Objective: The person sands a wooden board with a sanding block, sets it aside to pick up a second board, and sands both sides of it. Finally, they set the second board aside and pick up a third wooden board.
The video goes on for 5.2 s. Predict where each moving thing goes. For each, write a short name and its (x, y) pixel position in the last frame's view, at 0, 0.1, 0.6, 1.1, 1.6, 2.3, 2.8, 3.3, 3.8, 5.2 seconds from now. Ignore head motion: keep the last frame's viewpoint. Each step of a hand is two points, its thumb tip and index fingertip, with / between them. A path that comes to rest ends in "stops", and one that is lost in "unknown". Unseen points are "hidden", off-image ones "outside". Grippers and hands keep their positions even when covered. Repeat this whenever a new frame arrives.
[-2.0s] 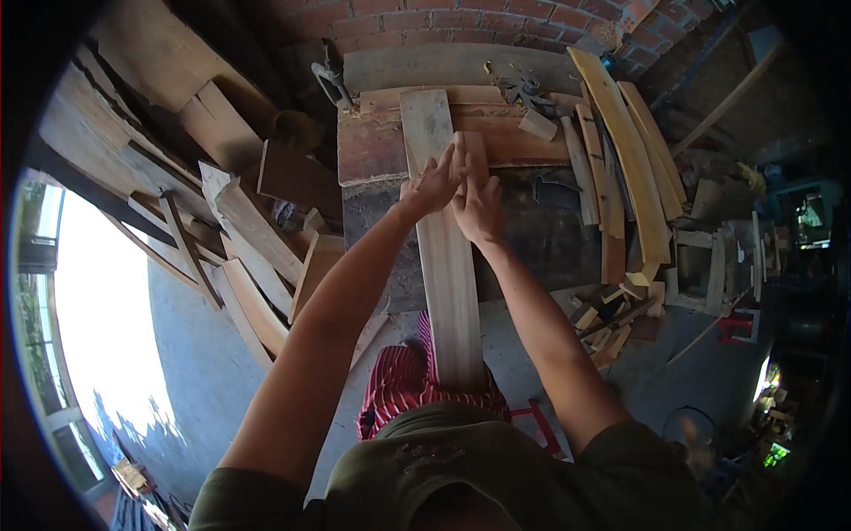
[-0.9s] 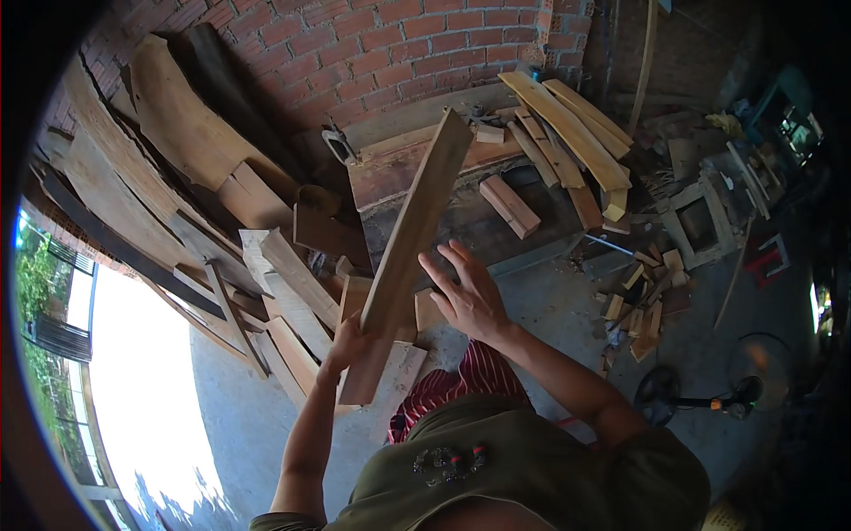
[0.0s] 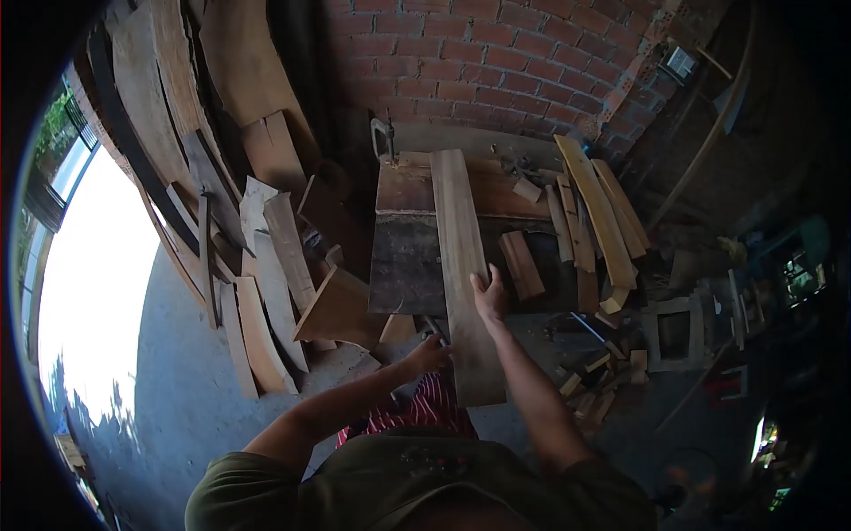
wooden sanding block: (521, 264) (521, 264) (521, 264) (488, 268) (438, 227) (450, 261) (461, 159) (442, 275) (443, 164) (467, 289)
left hand: (452, 349)/(445, 341) (453, 349)/(452, 343) (440, 349)/(439, 351) (437, 312)/(432, 303) (437, 237)/(417, 215) (449, 271)/(432, 244) (455, 160)/(449, 142) (439, 288)/(421, 258) (438, 159)/(428, 142) (453, 313)/(446, 283)
right hand: (473, 273)/(491, 263) (466, 270)/(486, 261) (486, 281)/(502, 252) (481, 286)/(502, 259) (439, 246)/(444, 215) (447, 287)/(455, 251) (445, 173)/(462, 148) (436, 300)/(444, 263) (432, 182)/(441, 154) (460, 316)/(471, 278)

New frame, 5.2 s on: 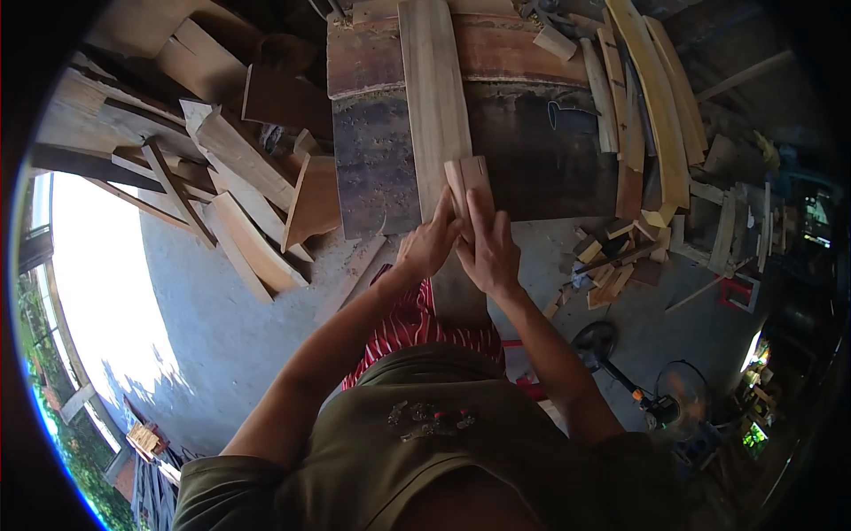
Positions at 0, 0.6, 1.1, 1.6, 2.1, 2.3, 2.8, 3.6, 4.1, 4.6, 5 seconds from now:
wooden sanding block: (471, 199) (557, 189) (557, 189) (557, 189) (562, 181) (557, 167) (440, 186) (441, 131) (449, 56) (443, 70) (438, 173)
narrow pale wooden plank: (440, 139) (457, 164) (467, 197) (442, 174) (446, 169) (444, 178) (432, 118) stops
left hand: (453, 235)/(440, 190) (441, 266)/(461, 284) (466, 288)/(476, 274) (440, 264)/(437, 257) (442, 261)/(434, 263) (428, 276)/(412, 268) (436, 207)/(411, 178) (431, 145)/(410, 118) (439, 69)/(424, 55) (430, 85)/(414, 68) (435, 195)/(402, 162)
right hand: (462, 242)/(474, 194) (440, 323)/(462, 286) (486, 335)/(492, 295) (463, 284)/(464, 261) (546, 204)/(587, 190) (540, 181)/(574, 155) (434, 213)/(430, 173) (431, 153)/(429, 109) (436, 76)/(441, 40) (426, 95)/(432, 56) (435, 203)/(422, 160)

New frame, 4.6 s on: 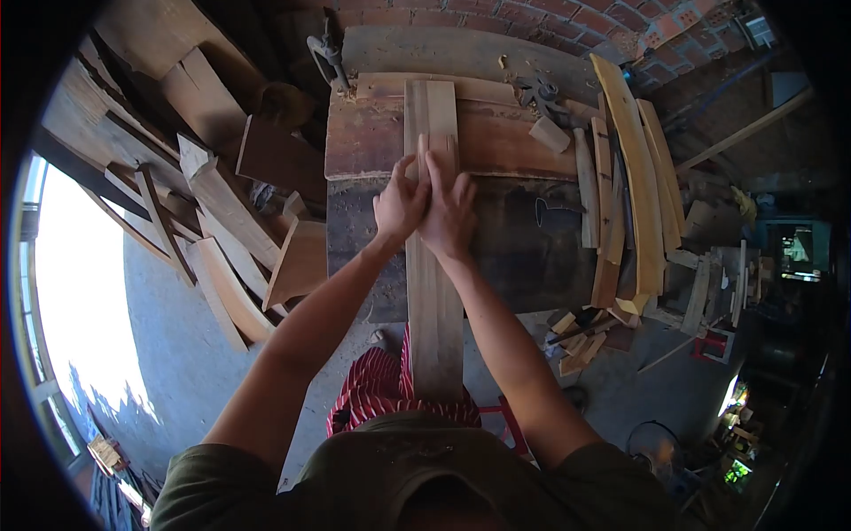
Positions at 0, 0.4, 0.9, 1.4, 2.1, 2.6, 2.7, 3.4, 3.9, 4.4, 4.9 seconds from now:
wooden sanding block: (440, 165) (427, 268) (428, 131) (451, 297) (515, 200) (520, 228) stops
narrow pale wooden plank: (429, 246) (429, 246) (429, 246) (429, 246) (433, 223) (438, 269) (438, 286) (476, 295) (522, 282) (653, 208) (652, 188)
left hand: (427, 182)/(412, 160) (422, 293)/(393, 258) (419, 141)/(401, 118) (439, 324)/(418, 285) (412, 236)/(382, 209) (429, 283)/(426, 278) (426, 304)/(421, 298) (433, 353)/(435, 346) (385, 362)/(390, 359) (377, 369)/(382, 370) (356, 414)/(358, 408)
right hand: (422, 194)/(433, 156) (421, 301)/(414, 263) (413, 162)/(417, 122) (435, 329)/(439, 295) (501, 217)/(524, 186) (420, 379)/(465, 350) (419, 397)/(461, 364) (464, 378)/(474, 363) (526, 370)/(520, 367) (674, 266)/(664, 261) (543, 254)/(536, 236)

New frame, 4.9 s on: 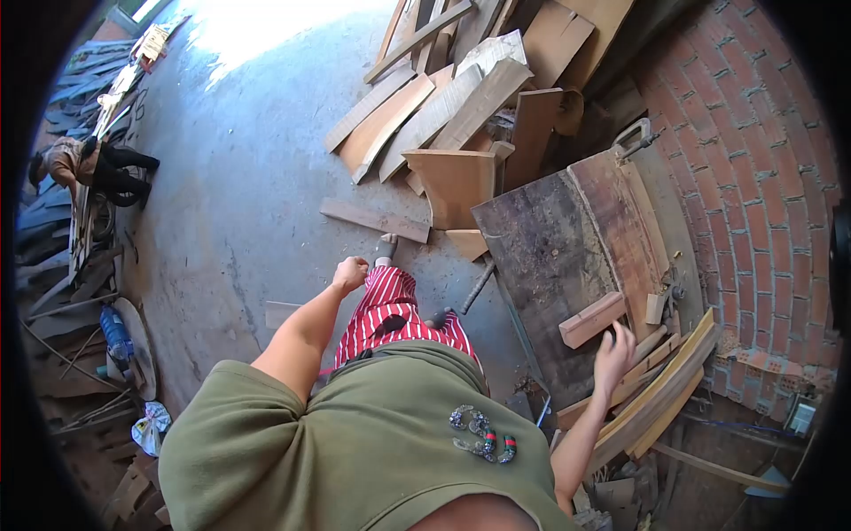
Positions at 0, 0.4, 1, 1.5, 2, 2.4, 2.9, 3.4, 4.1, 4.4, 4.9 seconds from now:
wooden sanding block: (592, 319) (592, 319) (592, 319) (592, 319) (592, 319) (592, 319) (592, 319) (592, 319) (592, 319) (600, 315) (581, 303)
wide tapered orange-brown board: (386, 127) (386, 127) (391, 128) (371, 127) (336, 149) (318, 195) (403, 290) (512, 313) (547, 258) (548, 265) (557, 263)
left hand: (365, 266)/(367, 266) (360, 197)/(363, 202) (429, 80)/(439, 74) (391, 91)/(394, 90) (320, 120)/(325, 126) (273, 166)/(261, 166) (356, 277)/(407, 263) (410, 309)/(419, 300) (447, 259)/(446, 258) (447, 268)/(444, 271) (491, 272)/(490, 258)
right hand: (609, 334)/(617, 321) (521, 173)/(539, 167) (526, 173)/(538, 174) (529, 177)/(540, 173) (529, 181)/(541, 176) (441, 232)/(448, 221) (388, 375)/(400, 383) (517, 347)/(522, 354) (560, 285)/(576, 290) (586, 312)/(613, 320) (565, 301)/(597, 303)

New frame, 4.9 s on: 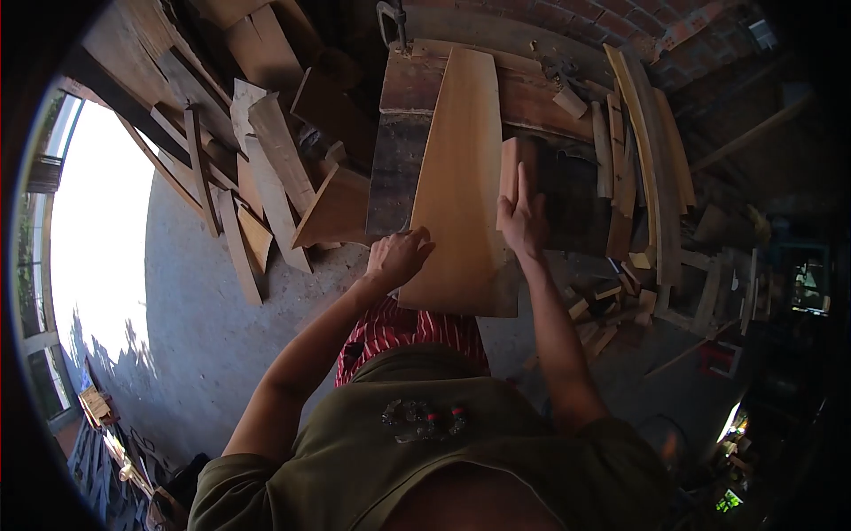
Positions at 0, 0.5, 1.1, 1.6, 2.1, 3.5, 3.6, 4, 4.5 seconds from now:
wooden sanding block: (517, 177) (475, 164) (491, 88) (462, 146) (459, 72) (467, 219) (468, 224) (503, 67) (452, 217)
wide tapered orange-brown board: (461, 186) (463, 156) stops
left hand: (431, 256)/(419, 246) (471, 164)/(452, 138) (483, 86)/(474, 57) (451, 149)/(434, 115) (452, 67)/(439, 51) (460, 218)/(443, 179) (461, 232)/(445, 192) (494, 63)/(487, 40) (448, 223)/(427, 183)
right hand: (503, 199)/(525, 168) (463, 185)/(478, 148) (467, 104)/(489, 72) (452, 166)/(453, 126) (441, 88)/(454, 57) (457, 241)/(465, 197) (458, 251)/(466, 205) (486, 79)/(497, 51) (445, 244)/(448, 199)

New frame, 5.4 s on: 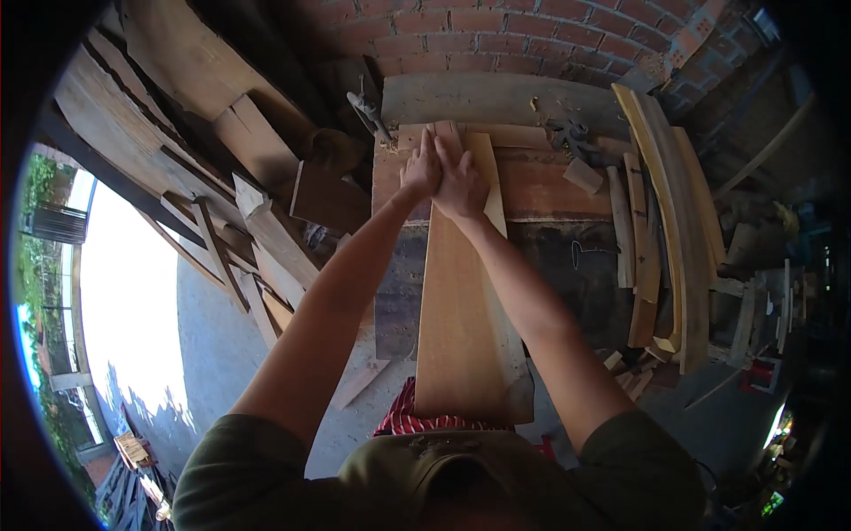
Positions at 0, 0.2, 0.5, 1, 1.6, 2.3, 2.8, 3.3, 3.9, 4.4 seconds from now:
wooden sanding block: (448, 149) (459, 267) (470, 310) (491, 135) (469, 334) (456, 188) (476, 291) (506, 123) (451, 332) (441, 135)
left hand: (440, 151)/(421, 127) (455, 280)/(430, 242) (468, 332)/(441, 292) (486, 140)/(471, 110) (461, 354)/(441, 315) (450, 198)/(429, 171) (467, 313)/(445, 272) (503, 122)/(488, 100) (447, 355)/(428, 319) (434, 136)/(417, 116)
right hand: (433, 175)/(441, 138) (451, 301)/(456, 262) (465, 347)/(466, 307) (473, 157)/(485, 123) (460, 363)/(463, 326) (442, 219)/(449, 182) (462, 323)/(470, 284) (482, 146)/(497, 115) (451, 362)/(443, 327) (428, 158)/(431, 125)

